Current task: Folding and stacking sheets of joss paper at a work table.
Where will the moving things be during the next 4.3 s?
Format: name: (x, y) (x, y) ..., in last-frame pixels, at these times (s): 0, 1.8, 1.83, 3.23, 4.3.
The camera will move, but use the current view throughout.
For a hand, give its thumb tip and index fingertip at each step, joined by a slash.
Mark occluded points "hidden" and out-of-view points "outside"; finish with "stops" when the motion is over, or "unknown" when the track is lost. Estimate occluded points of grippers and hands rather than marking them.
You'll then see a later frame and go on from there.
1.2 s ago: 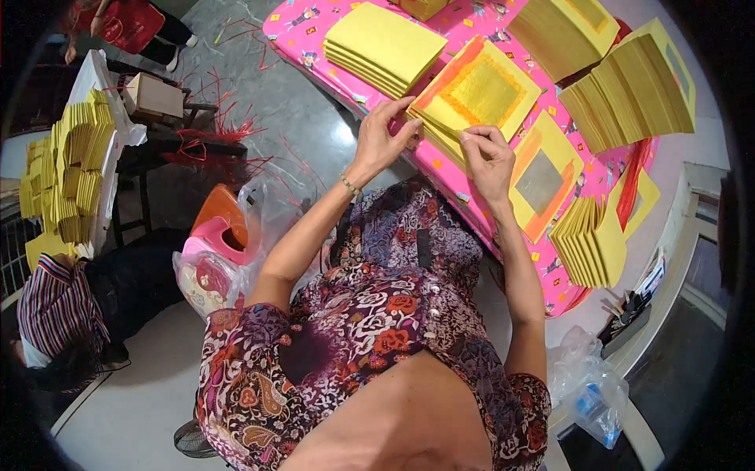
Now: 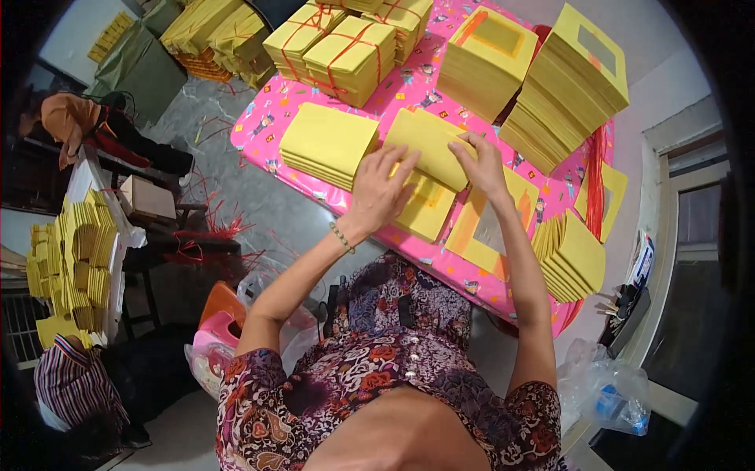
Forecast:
left hand: (408, 187)/(417, 151) (435, 204)/(435, 159) (434, 204)/(434, 159) (424, 205)/(423, 156) (431, 211)/(428, 158)
right hand: (451, 144)/(455, 141) (440, 181)/(442, 157) (439, 183)/(441, 158) (445, 174)/(446, 184) (430, 201)/(436, 165)

